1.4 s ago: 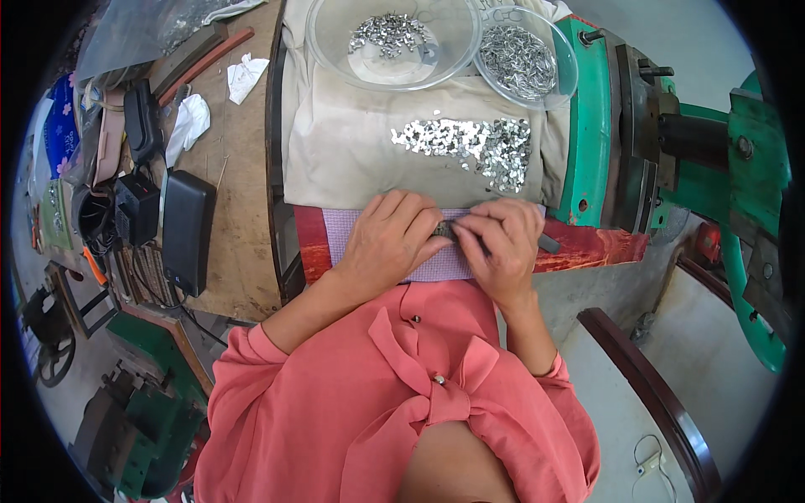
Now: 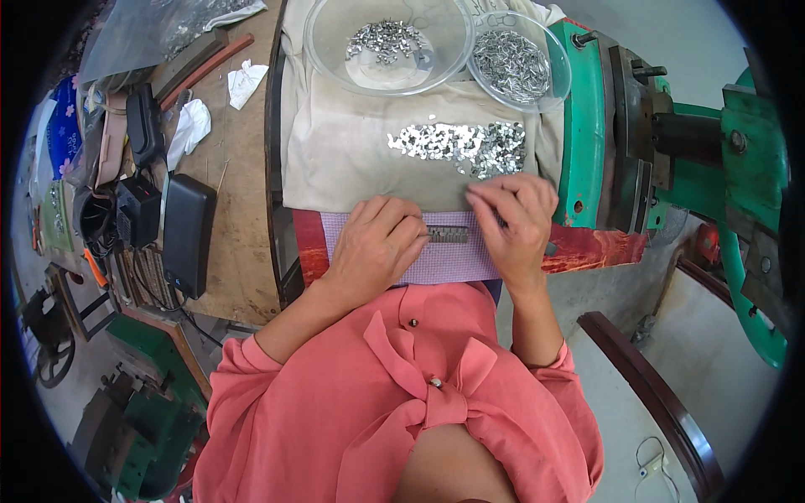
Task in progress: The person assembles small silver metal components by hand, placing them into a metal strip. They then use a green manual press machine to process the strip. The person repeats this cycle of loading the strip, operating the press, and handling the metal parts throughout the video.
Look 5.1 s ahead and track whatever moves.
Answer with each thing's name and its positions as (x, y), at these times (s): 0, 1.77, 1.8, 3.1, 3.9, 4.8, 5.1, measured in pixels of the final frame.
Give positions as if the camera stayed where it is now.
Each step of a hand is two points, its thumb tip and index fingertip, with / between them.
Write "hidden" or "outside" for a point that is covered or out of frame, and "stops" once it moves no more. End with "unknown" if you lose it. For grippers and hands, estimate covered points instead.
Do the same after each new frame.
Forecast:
right hand: (470, 199)/(476, 190) (456, 211)/(461, 204) (458, 218)/(463, 210) (460, 245)/(465, 238) (452, 171)/(461, 163) (472, 211)/(477, 202) (456, 165)/(459, 154)

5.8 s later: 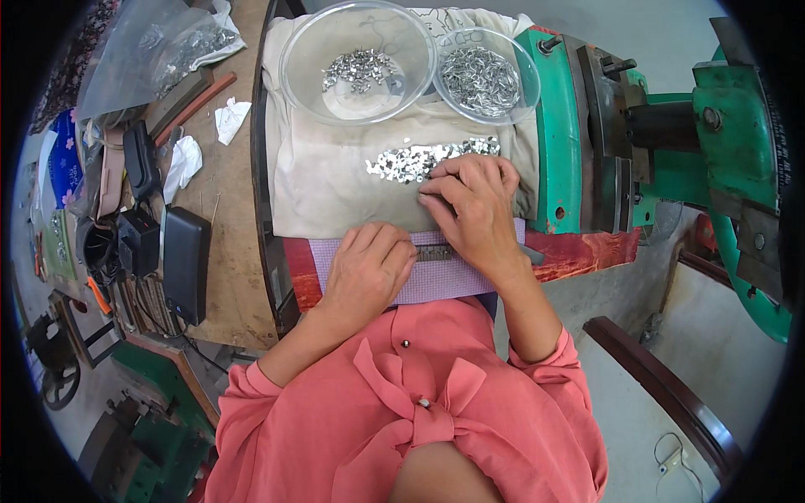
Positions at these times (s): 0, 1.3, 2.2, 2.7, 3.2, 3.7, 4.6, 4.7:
dark metal link strip: (429, 253) (406, 254) (410, 253) (429, 252) (421, 252) (409, 252) (423, 251) (423, 251)
left hand: (408, 259)/(408, 252) (392, 230)/(390, 220) (378, 249)/(375, 240) (411, 260)/(410, 251) (411, 264)/(406, 249) (398, 265)/(394, 244) (390, 263)/(392, 255) (391, 261)/(392, 254)
right hand: (428, 200)/(432, 190) (434, 262)/(435, 256) (450, 257)/(451, 249) (448, 262)/(449, 256) (440, 261)/(441, 254) (440, 259)/(439, 253) (446, 218)/(438, 216) (446, 217)/(438, 215)

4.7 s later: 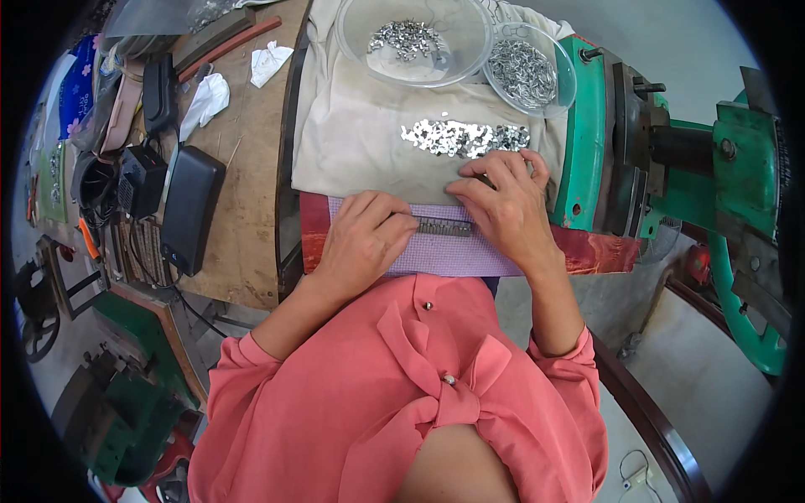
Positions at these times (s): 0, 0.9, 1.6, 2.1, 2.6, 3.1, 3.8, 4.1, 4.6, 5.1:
dark metal link strip: (440, 226) (423, 225) (429, 225) (420, 224) (429, 224) (421, 222) (430, 223) (426, 221) (431, 222) (431, 205)
left hand: (406, 232)/(409, 225) (397, 229)/(394, 219) (401, 230)/(400, 221) (396, 234)/(393, 217) (393, 225)/(392, 214) (393, 229)/(391, 204) (389, 236)/(399, 204) (381, 234)/(384, 209) (380, 230)/(389, 211) (382, 215)/(387, 187)
right hand: (466, 196)/(460, 193) (457, 234)/(460, 230) (463, 234)/(465, 230) (452, 232)/(454, 227) (469, 233)/(470, 225) (456, 233)/(453, 228) (484, 244)/(487, 232) (474, 240)/(471, 228) (470, 239)/(475, 221) (470, 227)/(477, 209)

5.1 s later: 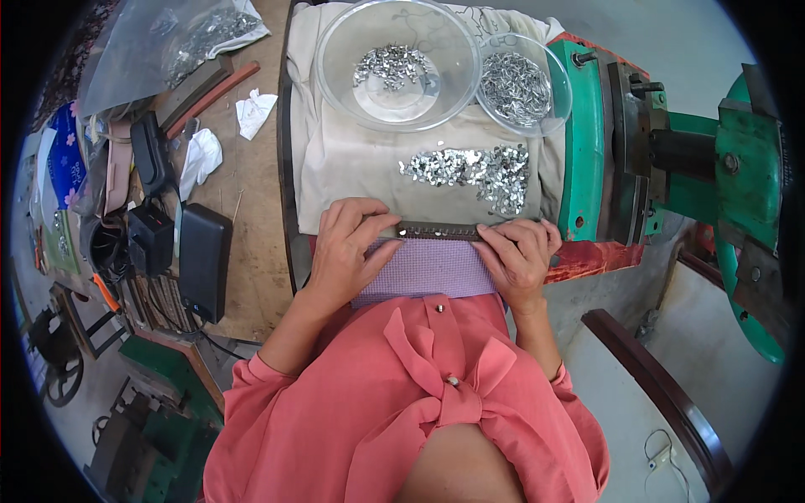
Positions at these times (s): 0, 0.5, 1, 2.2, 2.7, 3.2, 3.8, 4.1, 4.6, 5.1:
left hand: (390, 244)/(392, 218) (395, 236)/(395, 229) (399, 244)/(400, 223) (396, 246)/(400, 223) (365, 268)/(366, 249) (403, 292)/(413, 270) (409, 307)/(425, 285) (423, 313)/(441, 294) (384, 357)/(401, 331) (398, 319)/(418, 283)
right hand: (477, 244)/(482, 229) (477, 243)/(482, 228) (475, 246)/(479, 231) (467, 249)/(474, 232) (472, 295)/(477, 278) (488, 315)/(487, 295) (505, 343)/(502, 323) (487, 330)/(482, 311) (501, 348)/(500, 335) (479, 316)/(484, 300)

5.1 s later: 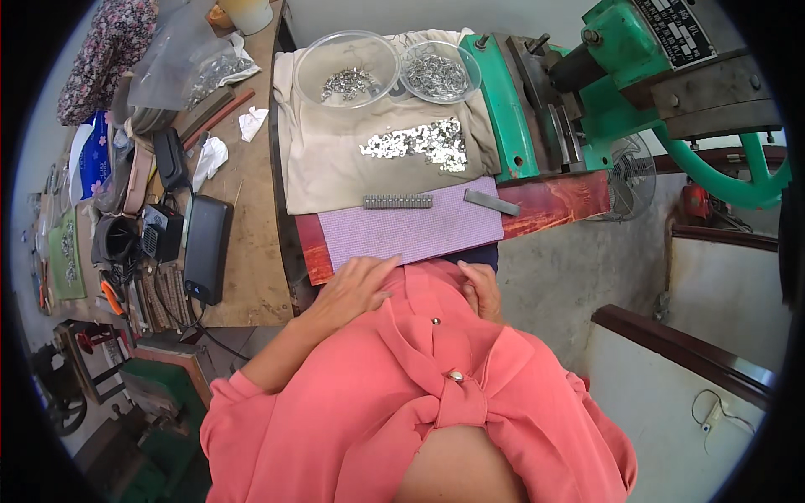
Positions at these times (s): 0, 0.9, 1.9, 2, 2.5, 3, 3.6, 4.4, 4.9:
left hand: (385, 299)/(395, 256) (323, 342)/(316, 314) (337, 213)/(342, 198) (348, 209)/(348, 198) (359, 200)/(356, 191) (362, 200)/(362, 185) (345, 189)/(350, 183) (449, 76)/(448, 63) (454, 67)/(453, 62)
right hand: (463, 286)/(462, 265) (497, 320)/(498, 298) (489, 110)/(490, 99) (481, 91)/(482, 82) (471, 81)/(468, 79) (476, 81)/(473, 82) (464, 77)/(463, 75) (465, 72)/(460, 74) (465, 64)/(459, 63)

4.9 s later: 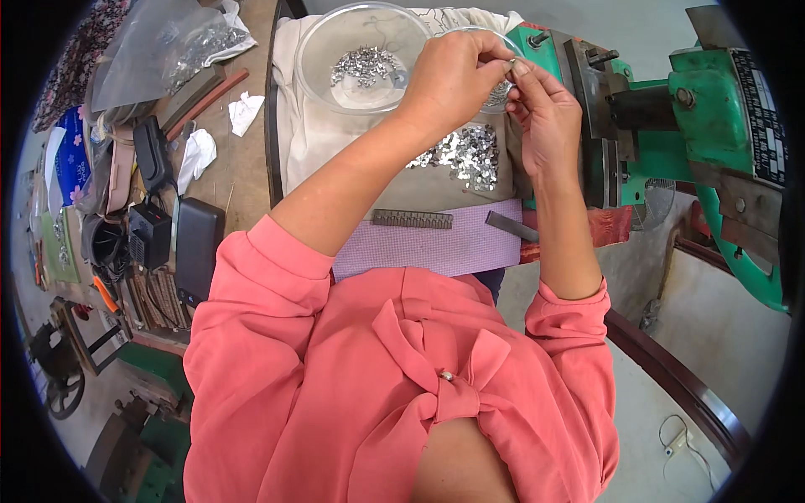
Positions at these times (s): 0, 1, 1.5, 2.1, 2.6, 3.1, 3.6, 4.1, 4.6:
dark metal link strip: (413, 219) (413, 219) (413, 219) (408, 218) (396, 217) (390, 217) stops
small silver metal pin: (512, 62) (504, 69) (459, 168) hidden hidden (381, 205) (376, 207) stops
left hand: (501, 66)/(500, 57) (484, 79)/(486, 62) (444, 111)/(461, 91) (382, 230)/(375, 206) (371, 233)/(366, 213) stops
right hand: (516, 66)/(507, 60) (508, 71)/(507, 71) (464, 166)/(467, 159) (431, 199)/(433, 192) (406, 196)/(408, 190) (387, 208)/(391, 200) stops

